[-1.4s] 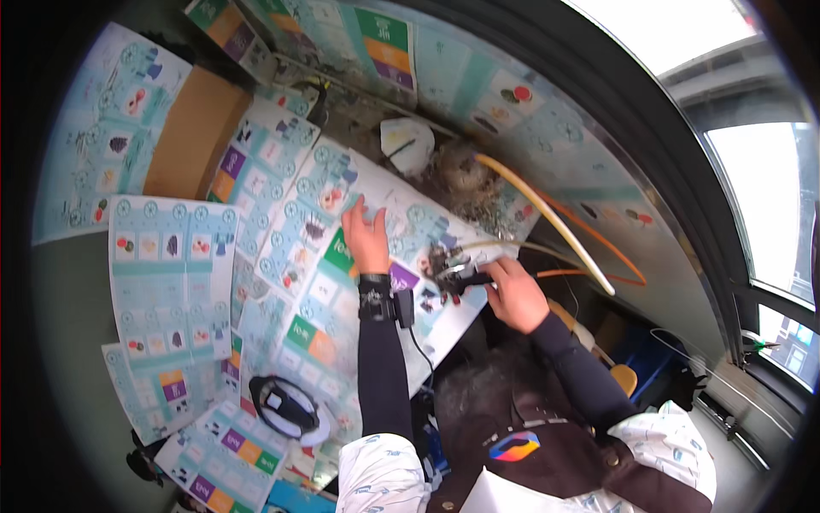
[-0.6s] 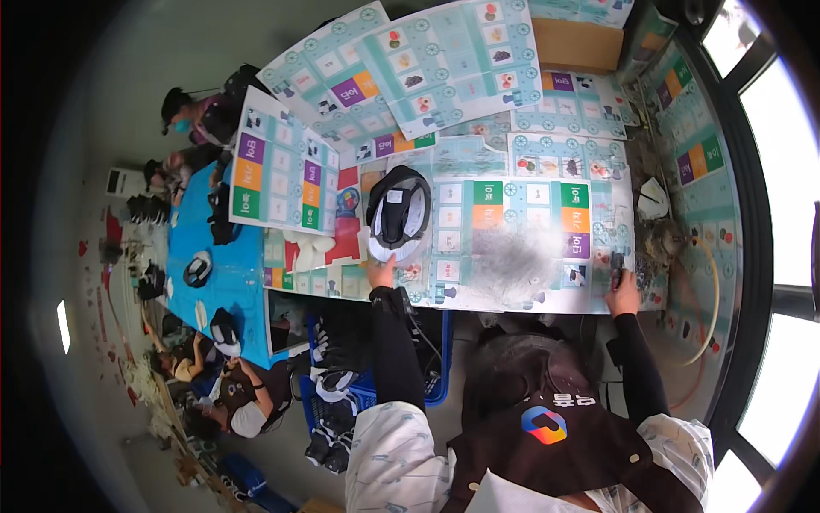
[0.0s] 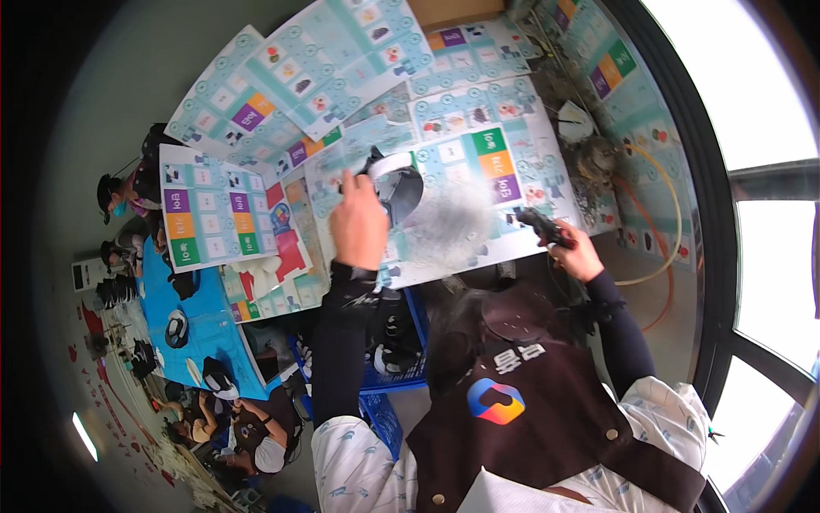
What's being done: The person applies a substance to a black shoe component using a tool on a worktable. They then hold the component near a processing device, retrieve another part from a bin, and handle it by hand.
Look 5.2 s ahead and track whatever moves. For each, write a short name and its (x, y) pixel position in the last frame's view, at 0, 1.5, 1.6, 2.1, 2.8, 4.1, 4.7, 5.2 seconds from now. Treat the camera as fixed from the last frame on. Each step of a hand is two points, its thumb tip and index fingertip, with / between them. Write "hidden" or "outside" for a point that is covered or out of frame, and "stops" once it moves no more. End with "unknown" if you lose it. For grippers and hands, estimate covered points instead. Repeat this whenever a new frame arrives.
black and white shoe upper: (392, 187) (470, 197) (471, 197) (469, 199) (469, 201) (479, 195) (486, 187) (487, 187)
black glue spray gun with hose: (542, 227) (490, 213) (489, 212) (486, 213) (488, 213) (492, 218) (493, 209) (496, 210)
left hand: (369, 188)/(364, 186) (453, 190)/(442, 186) (452, 191)/(442, 187) (449, 199)/(439, 195) (448, 203)/(440, 199) (462, 183)/(452, 179) (480, 165)/(459, 164) (483, 166)/(461, 165)
right hand: (552, 247)/(545, 226) (501, 219)/(499, 218) (500, 217)/(498, 217) (493, 213)/(491, 214) (494, 220)/(491, 217) (502, 220)/(498, 217) (506, 214)/(501, 212) (508, 215)/(505, 211)

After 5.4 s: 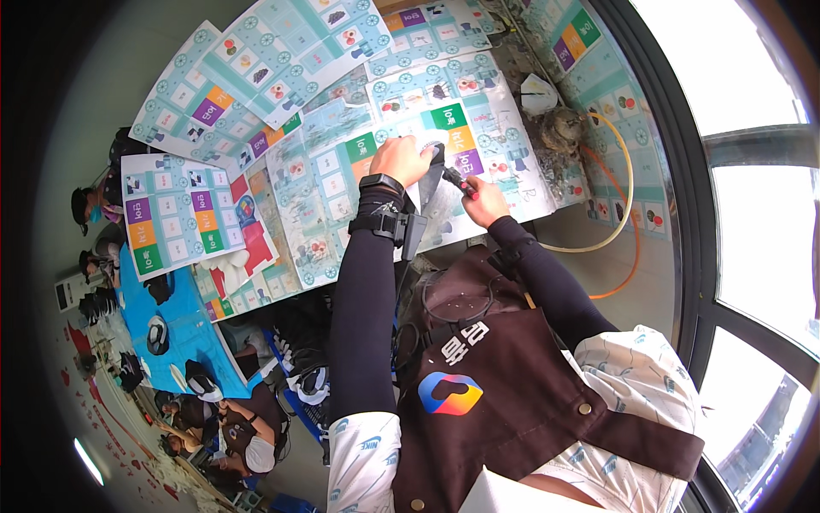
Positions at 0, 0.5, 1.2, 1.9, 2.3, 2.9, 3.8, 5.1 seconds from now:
left hand: (433, 146)/(412, 145) (435, 146)/(414, 146) (436, 148)/(414, 146) (433, 150)/(414, 147) (431, 151)/(414, 151) (431, 150)/(409, 161) (422, 148)/(402, 162) (416, 152)/(398, 166)
right hand: (467, 191)/(466, 188) (469, 191)/(468, 187) (467, 193)/(466, 188) (466, 195)/(464, 189) (468, 192)/(464, 185) (463, 190)/(462, 188) (453, 187)/(453, 192) (449, 186)/(450, 189)

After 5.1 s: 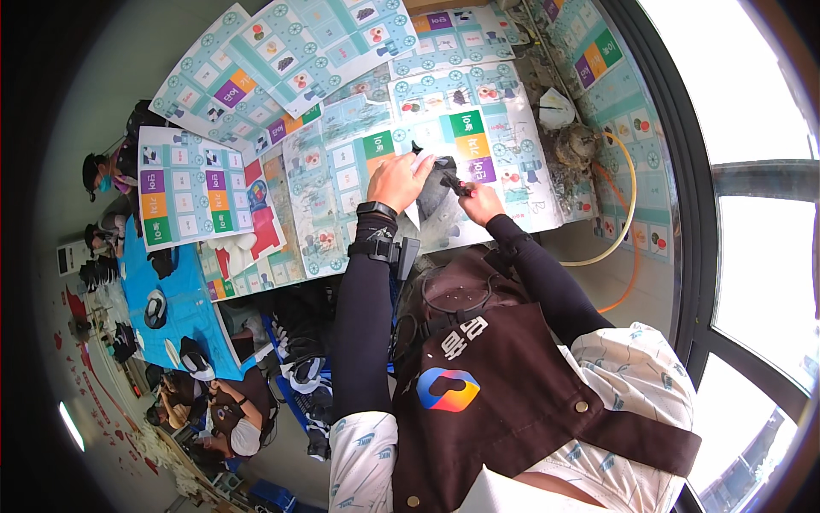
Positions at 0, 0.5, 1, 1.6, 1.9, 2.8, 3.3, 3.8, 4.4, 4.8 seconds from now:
black glue spray gun with hose: (456, 186) (451, 192) (452, 191) (451, 191) (450, 192) (450, 195) (448, 205) (447, 211) (460, 196) (457, 201)
right hand: (461, 190)/(461, 194) (457, 195)/(458, 200) (461, 196)/(460, 197) (459, 196)/(459, 199) (456, 196)/(458, 200) (456, 198)/(458, 202) (450, 204)/(458, 211) (458, 223)/(461, 224) (466, 199)/(469, 201) (463, 205)/(464, 206)

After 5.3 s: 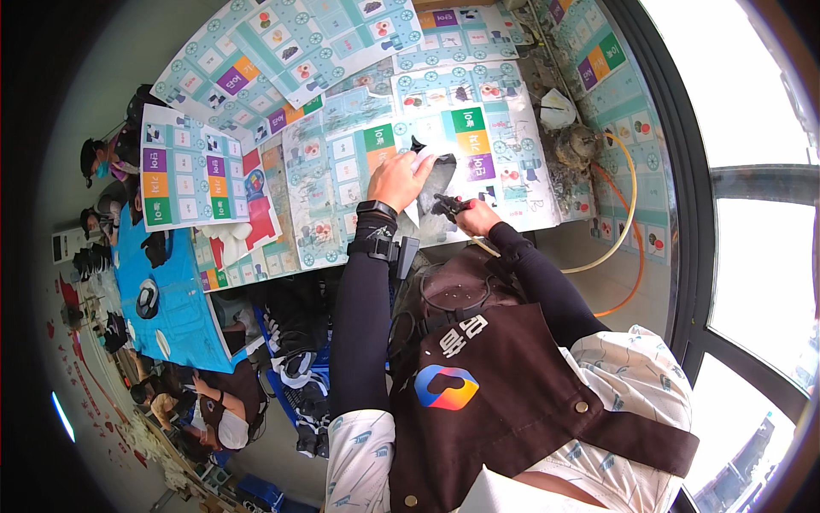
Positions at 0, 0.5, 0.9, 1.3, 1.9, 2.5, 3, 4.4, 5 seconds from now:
black glue spray gun with hose: (448, 206) (462, 189) (463, 187) (457, 197) (460, 184) (467, 181) (454, 189) (447, 190) (446, 193)
right hand: (454, 215)/(462, 219) (470, 196)/(470, 195) (471, 194)/(471, 193) (463, 200)/(465, 205) (467, 193)/(467, 191) (474, 191)/(474, 188) (462, 198)/(460, 194) (453, 194)/(454, 196) (453, 198)/(454, 199)

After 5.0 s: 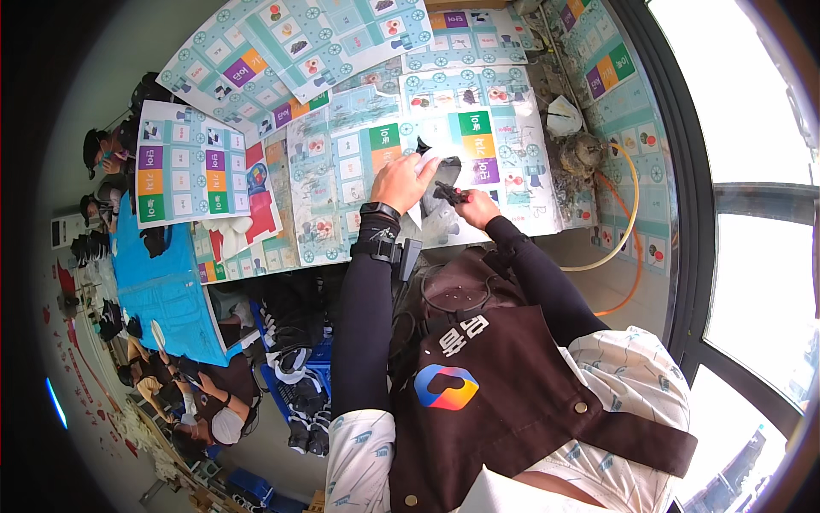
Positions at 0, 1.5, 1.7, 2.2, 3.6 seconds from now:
black glue spray gun with hose: (450, 195) (460, 199) (459, 203) (468, 188) (453, 207)
right hand: (456, 200)/(457, 201) (468, 203)/(467, 203) (466, 206)/(466, 211) (475, 198)/(475, 197) (458, 214)/(463, 216)

